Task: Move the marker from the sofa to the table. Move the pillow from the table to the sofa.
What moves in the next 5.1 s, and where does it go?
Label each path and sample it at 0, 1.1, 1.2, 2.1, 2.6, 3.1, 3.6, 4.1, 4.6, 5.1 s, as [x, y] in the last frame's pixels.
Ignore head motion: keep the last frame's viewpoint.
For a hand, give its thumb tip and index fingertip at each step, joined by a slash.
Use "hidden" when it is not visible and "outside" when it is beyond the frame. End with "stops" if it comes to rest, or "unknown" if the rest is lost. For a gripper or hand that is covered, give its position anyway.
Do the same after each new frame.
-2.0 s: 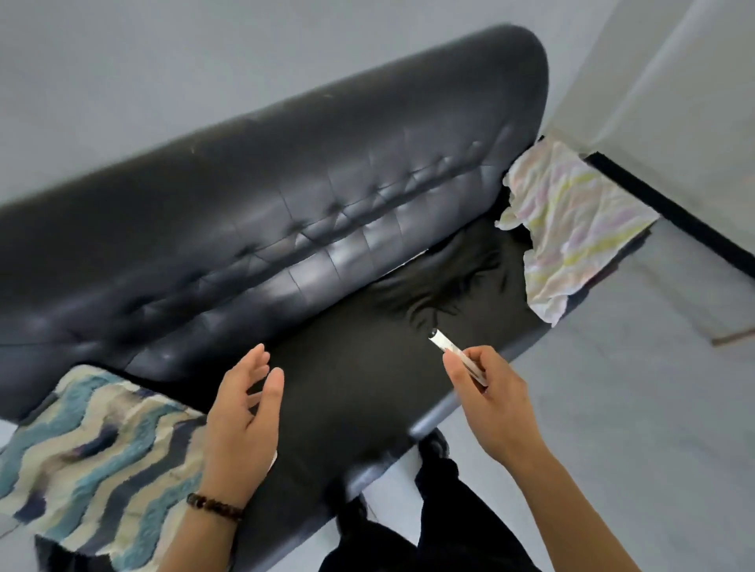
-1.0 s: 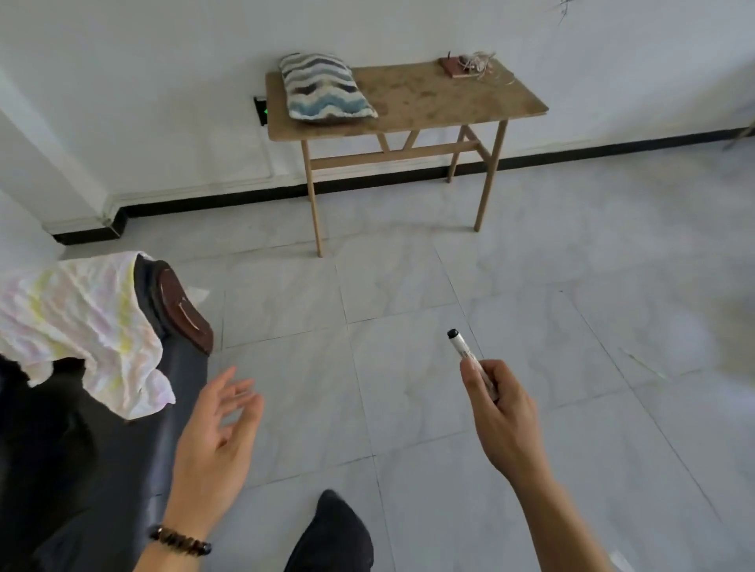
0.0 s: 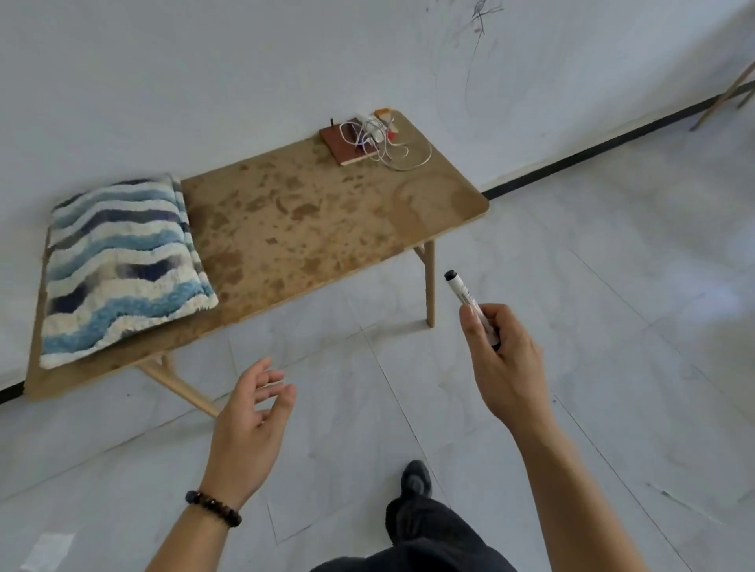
white marker with black cap: [472, 308] [404, 74] [397, 87] [381, 107] [381, 111] [381, 111] hidden hidden hidden hidden
blue and cream zigzag pillow: [121, 264] [121, 264] [121, 264] [121, 264] [121, 264] [121, 264] [121, 264] [121, 264] [150, 263] [56, 294]
left hand: [293, 384]/[275, 354] [347, 134]/[328, 133] [353, 145]/[335, 145] [369, 161]/[354, 167] [317, 114]/[297, 115] [292, 184]/[262, 182] [199, 320]/[170, 324] [10, 308]/outside [40, 246]/[29, 273] outside
right hand: [469, 307]/[469, 327] [409, 79]/[408, 84] [401, 91]/[400, 97] [385, 111]/[382, 113] [402, 94]/[396, 85] [365, 117]/[357, 111] [266, 209]/[251, 197] [140, 218]/[140, 206] [120, 219]/[160, 202] outside/[37, 225]

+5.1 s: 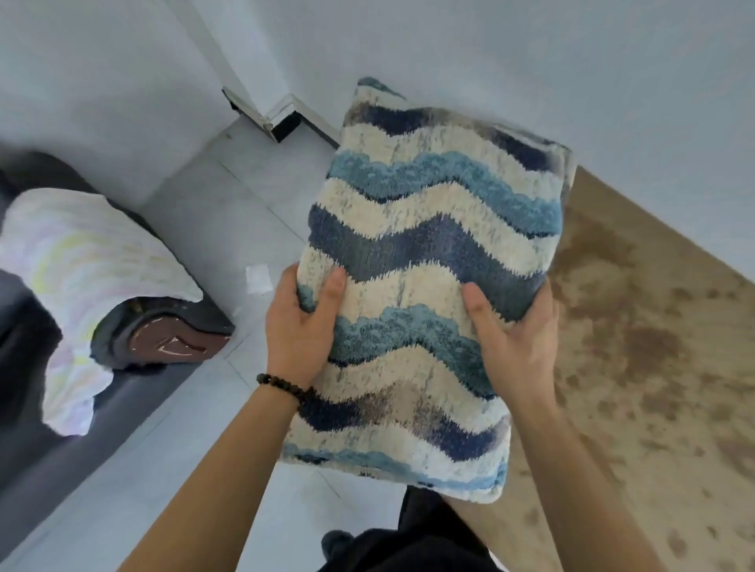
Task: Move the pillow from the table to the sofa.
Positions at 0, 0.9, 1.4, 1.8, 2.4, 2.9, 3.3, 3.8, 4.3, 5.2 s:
blue and cream zigzag pillow: [427, 289] outside outside outside outside outside outside outside outside outside
left hand: [341, 273]/[330, 272] outside outside outside outside outside outside outside outside outside
right hand: [471, 286]/[520, 265] outside outside outside outside outside outside outside outside outside

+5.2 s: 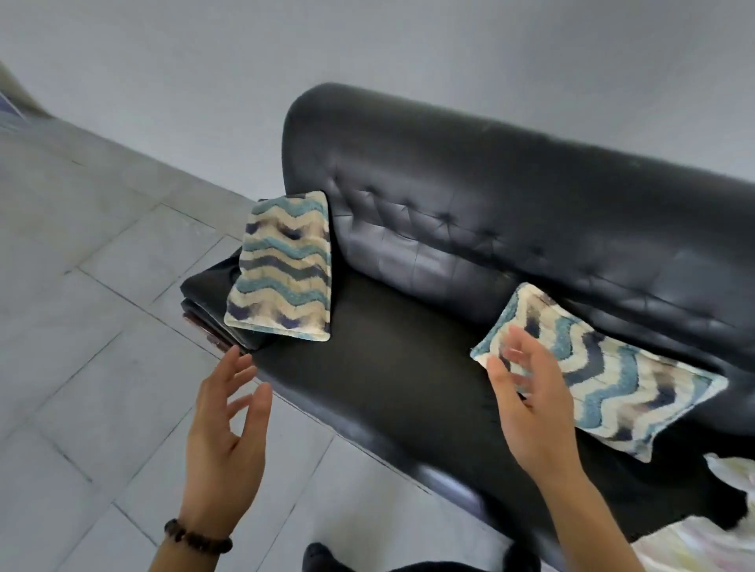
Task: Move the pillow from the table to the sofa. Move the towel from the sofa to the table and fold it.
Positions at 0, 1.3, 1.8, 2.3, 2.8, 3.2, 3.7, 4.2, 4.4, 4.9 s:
blue and cream zigzag pillow: [283, 267] [283, 267] [284, 260] [332, 280] [397, 266] [397, 278] [407, 284] [413, 290] stops
left hand: [266, 389]/[241, 344] [234, 220]/[235, 204] [282, 266]/[286, 251] [312, 252]/[335, 225] [352, 233]/[362, 213] [351, 230]/[357, 223] [343, 246]/[353, 228] [336, 247]/[342, 234] [291, 258]/[300, 250] [183, 177]/[215, 167]
right hand: [494, 360]/[506, 329] [279, 242]/[294, 232] [295, 279]/[326, 292] [339, 285]/[350, 276] [404, 261]/[418, 242] [407, 261]/[418, 254] [390, 273]/[417, 259] [379, 279]/[401, 277] [336, 289]/[354, 292] [181, 287]/[194, 274]

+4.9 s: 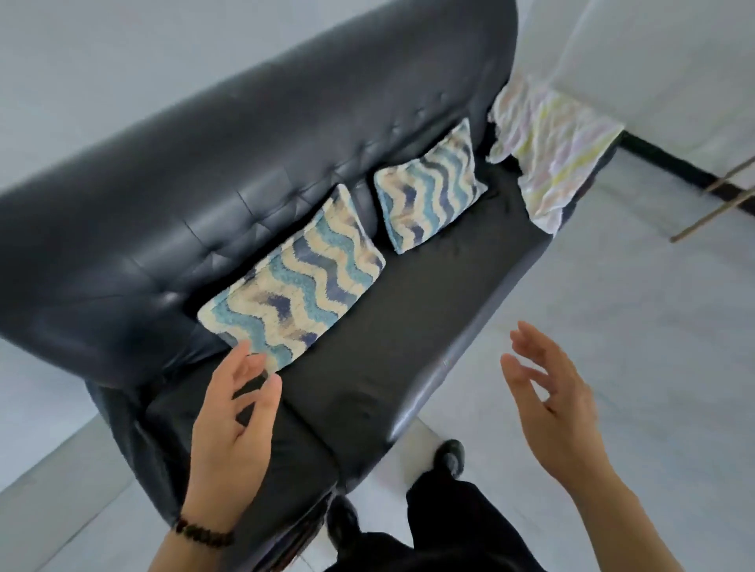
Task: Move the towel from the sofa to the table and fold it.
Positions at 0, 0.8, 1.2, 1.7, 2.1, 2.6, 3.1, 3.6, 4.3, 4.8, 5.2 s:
white towel with pastel stripes: [552, 144] [552, 144] [552, 144] [552, 144] [552, 144] [550, 134] [558, 151] [567, 121] outside outside outside
left hand: [275, 385]/[255, 341] [736, 237]/[693, 199] [712, 163]/[685, 144] outside/[732, 39] [693, 61]/[683, 47] [568, 131]/[544, 134] [592, 158]/[586, 157] [590, 110]/[589, 113] outside outside outside
right hand: [508, 364]/[514, 331] outside outside outside [744, 57]/[739, 51] [609, 139]/[613, 138] [614, 137]/[614, 136] [604, 129]/[598, 122] outside outside outside

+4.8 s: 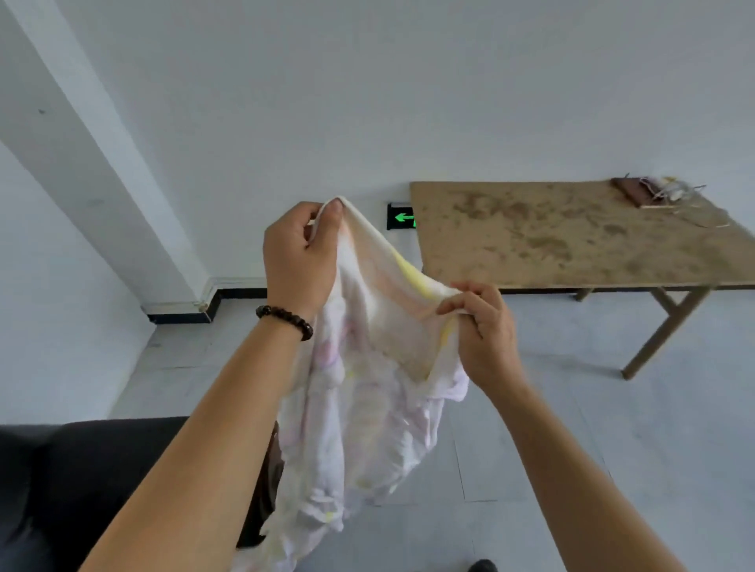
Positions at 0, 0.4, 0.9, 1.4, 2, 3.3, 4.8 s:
white towel with pastel stripes: [360, 383] [522, 303] [620, 234] [605, 217] [611, 246] [611, 254] [553, 258]
left hand: [333, 202]/[335, 233] [653, 79]/[615, 133] [613, 194]/[611, 138] [563, 141]/[563, 147] [600, 193]/[585, 192] [547, 154]/[555, 159] [534, 200]/[539, 194]
right hand: [469, 314]/[441, 311] [560, 291]/[577, 269] outside/[741, 153] [723, 126]/[720, 132] [720, 172]/[714, 178] [738, 174]/[732, 193] [666, 215]/[656, 212]

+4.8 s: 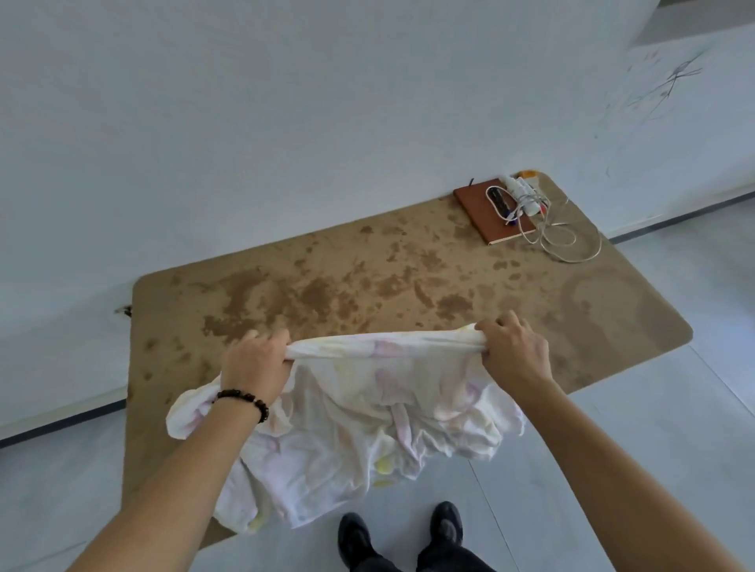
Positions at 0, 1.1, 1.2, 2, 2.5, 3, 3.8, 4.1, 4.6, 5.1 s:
white towel with pastel stripes: [354, 419] [309, 337] [318, 369] [322, 345] [249, 110] [180, 68] [308, 355] [312, 357] stops
left hand: [276, 367]/[276, 364] [213, 399]/[195, 415] [233, 456]/[215, 471] [168, 375]/[181, 377] outside outside [158, 541]/[160, 503] [167, 563]/[153, 521] [245, 518]/[236, 519] [314, 413]/[299, 400]
right hand: [499, 346]/[486, 332] [478, 342]/[471, 330] [491, 394]/[482, 383] [470, 295]/[478, 283] outside outside [487, 409]/[480, 397] [493, 441]/[484, 416] [448, 428]/[449, 415] [491, 371]/[486, 365]

